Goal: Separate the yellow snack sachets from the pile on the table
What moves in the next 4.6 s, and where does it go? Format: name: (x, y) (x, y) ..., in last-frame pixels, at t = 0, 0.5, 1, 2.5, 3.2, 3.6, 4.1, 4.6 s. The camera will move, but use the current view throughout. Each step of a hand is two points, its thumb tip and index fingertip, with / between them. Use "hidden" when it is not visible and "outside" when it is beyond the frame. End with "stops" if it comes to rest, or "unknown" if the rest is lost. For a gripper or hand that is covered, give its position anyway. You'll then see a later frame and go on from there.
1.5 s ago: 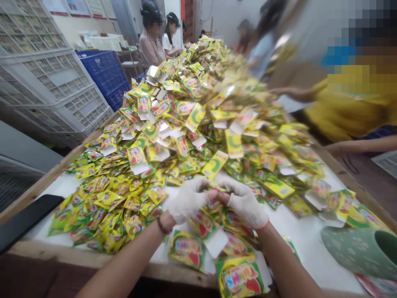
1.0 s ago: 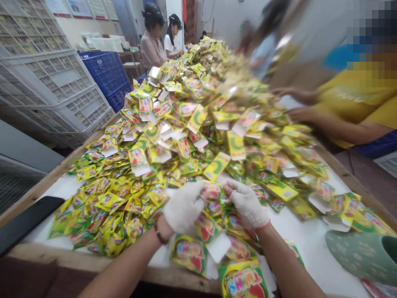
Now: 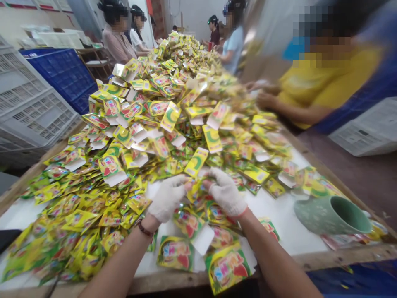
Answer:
yellow watermelon snack box: (202, 187) (199, 187) (199, 185) (196, 191) (199, 190) (197, 186) (196, 185) (192, 191)
left hand: (195, 183)/(193, 183) (204, 187)/(199, 185) (195, 188)/(193, 179) (188, 197)/(194, 182) (198, 194)/(195, 175) (196, 182)/(196, 180) (198, 188)/(189, 163) (193, 188)/(189, 167)
right hand: (205, 181)/(205, 179) (206, 173)/(208, 176) (213, 168)/(215, 170) (206, 189)/(200, 183) (201, 188)/(202, 193) (203, 179)/(208, 171) (203, 182)/(204, 170) (200, 185)/(202, 184)

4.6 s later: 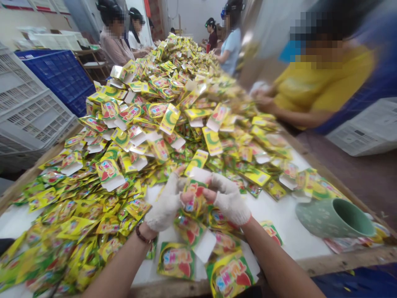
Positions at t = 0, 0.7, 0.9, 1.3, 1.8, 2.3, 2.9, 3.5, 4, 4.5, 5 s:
yellow watermelon snack box: (194, 195) (195, 202) (196, 203) (194, 208) (256, 269) outside hidden hidden hidden hidden hidden
yellow watermelon snack box: (230, 275) (230, 275) (230, 275) (230, 275) (230, 275) (241, 293) outside outside outside outside outside
left hand: (195, 193)/(190, 171) (204, 214)/(203, 207) (207, 216)/(202, 211) (204, 215)/(204, 211) (214, 239)/(210, 222) outside/(244, 269) outside outside outside outside (176, 260)/(181, 244)
right hand: (202, 190)/(203, 189) (202, 186)/(193, 185) (199, 186)/(193, 182) (204, 198)/(195, 185) (259, 243)/(247, 224) outside outside outside outside outside outside

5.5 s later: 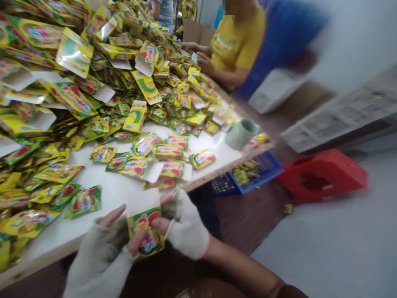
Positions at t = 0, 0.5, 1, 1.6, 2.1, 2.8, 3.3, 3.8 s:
yellow watermelon snack box: (146, 229) (161, 260) (161, 275) (165, 283) (166, 280) (168, 284) (250, 170) hidden
yellow watermelon snack box: (135, 166) (135, 166) (135, 166) (135, 166) (135, 166) (135, 166) (140, 165) (149, 216)
left hand: (145, 234)/(131, 212) (154, 239)/(153, 222) (155, 245)/(154, 250) (159, 261)/(156, 267) (158, 258)/(157, 268) (161, 266)/(164, 278) (134, 173)/(143, 159) (145, 224)/(139, 206)
right hand: (149, 229)/(162, 208) (166, 237)/(167, 229) (163, 244)/(163, 247) (170, 264)/(167, 259) (170, 258)/(168, 258) (171, 267)/(168, 270) (246, 177)/(242, 171) (162, 210)/(163, 196)

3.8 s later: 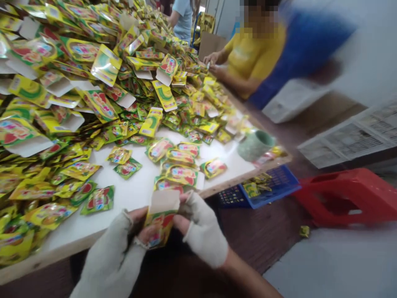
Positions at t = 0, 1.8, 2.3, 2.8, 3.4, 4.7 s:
yellow watermelon snack box: (159, 223) (168, 273) hidden hidden hidden hidden
yellow watermelon snack box: (183, 175) (183, 175) (186, 174) (173, 244) (175, 259) hidden
left hand: (154, 231)/(150, 211) (159, 259)/(170, 249) (175, 179)/(180, 169) (166, 237)/(158, 214) (171, 244)/(170, 223) (164, 195)/(167, 191)
right hand: (172, 219)/(174, 204) (184, 249)/(174, 257) (214, 210)/(210, 209) (180, 249)/(175, 212) (184, 238)/(184, 222) unknown

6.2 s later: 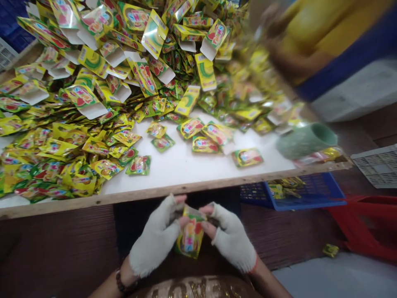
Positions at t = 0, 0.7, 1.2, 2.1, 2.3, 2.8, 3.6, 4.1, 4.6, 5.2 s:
yellow watermelon snack box: (190, 234) (193, 254) (194, 260) hidden hidden hidden hidden hidden hidden hidden
yellow watermelon snack box: (205, 144) (205, 144) (205, 144) (209, 145) (204, 158) (204, 151) (197, 246) (198, 252) (198, 260) (298, 196)
left hand: (186, 217)/(188, 206) (189, 228)/(186, 234) (188, 244)/(190, 251) (200, 147)/(202, 141) (196, 154)/(194, 147) (203, 160)/(205, 142) (190, 227)/(186, 230) (194, 227)/(192, 233) (193, 243)/(194, 246) (189, 139)/(187, 132)
right hand: (201, 223)/(199, 214) (200, 228)/(198, 230) (203, 250)/(197, 251) (268, 196)/(264, 188) (220, 195)/(215, 195) (212, 194)/(210, 188) (202, 222)/(203, 224) (203, 229)/(200, 231) (203, 249)/(198, 245) (291, 198)/(285, 194)

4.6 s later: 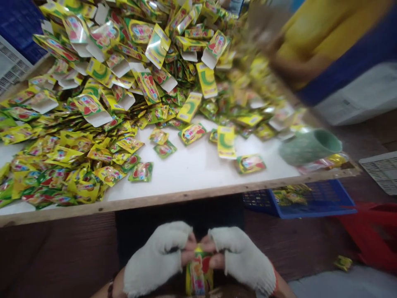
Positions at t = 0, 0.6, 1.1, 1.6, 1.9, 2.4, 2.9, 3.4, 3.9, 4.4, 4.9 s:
yellow watermelon snack box: (200, 272) (305, 206) hidden hidden hidden hidden hidden hidden hidden hidden hidden
yellow watermelon snack box: (192, 133) (193, 134) (209, 203) (196, 238) (198, 241) (200, 244) (204, 263) (206, 268) (309, 203) hidden hidden
yellow watermelon snack box: (226, 142) (226, 142) (226, 142) (226, 142) (226, 142) (226, 142) (226, 142) (226, 142) (227, 140) (233, 207) (204, 231)
left hand: (195, 253)/(196, 257) (191, 146)/(189, 139) (194, 219)/(194, 191) (188, 227)/(192, 218) (193, 222)/(193, 212) (199, 223)/(198, 221) (201, 235)/(196, 243) (200, 255)/(199, 268) (220, 170)/(228, 159) (224, 180)/(214, 195) (197, 224)/(197, 217)
right hand: (205, 260)/(200, 255) (296, 207)/(290, 202) (212, 203)/(205, 188) (203, 230)/(205, 219) (207, 229)/(204, 217) (210, 223)/(207, 225) (211, 235)/(210, 238) (215, 263)/(206, 259) (309, 206)/(300, 199) (242, 213)/(254, 199) (211, 231)/(209, 216)

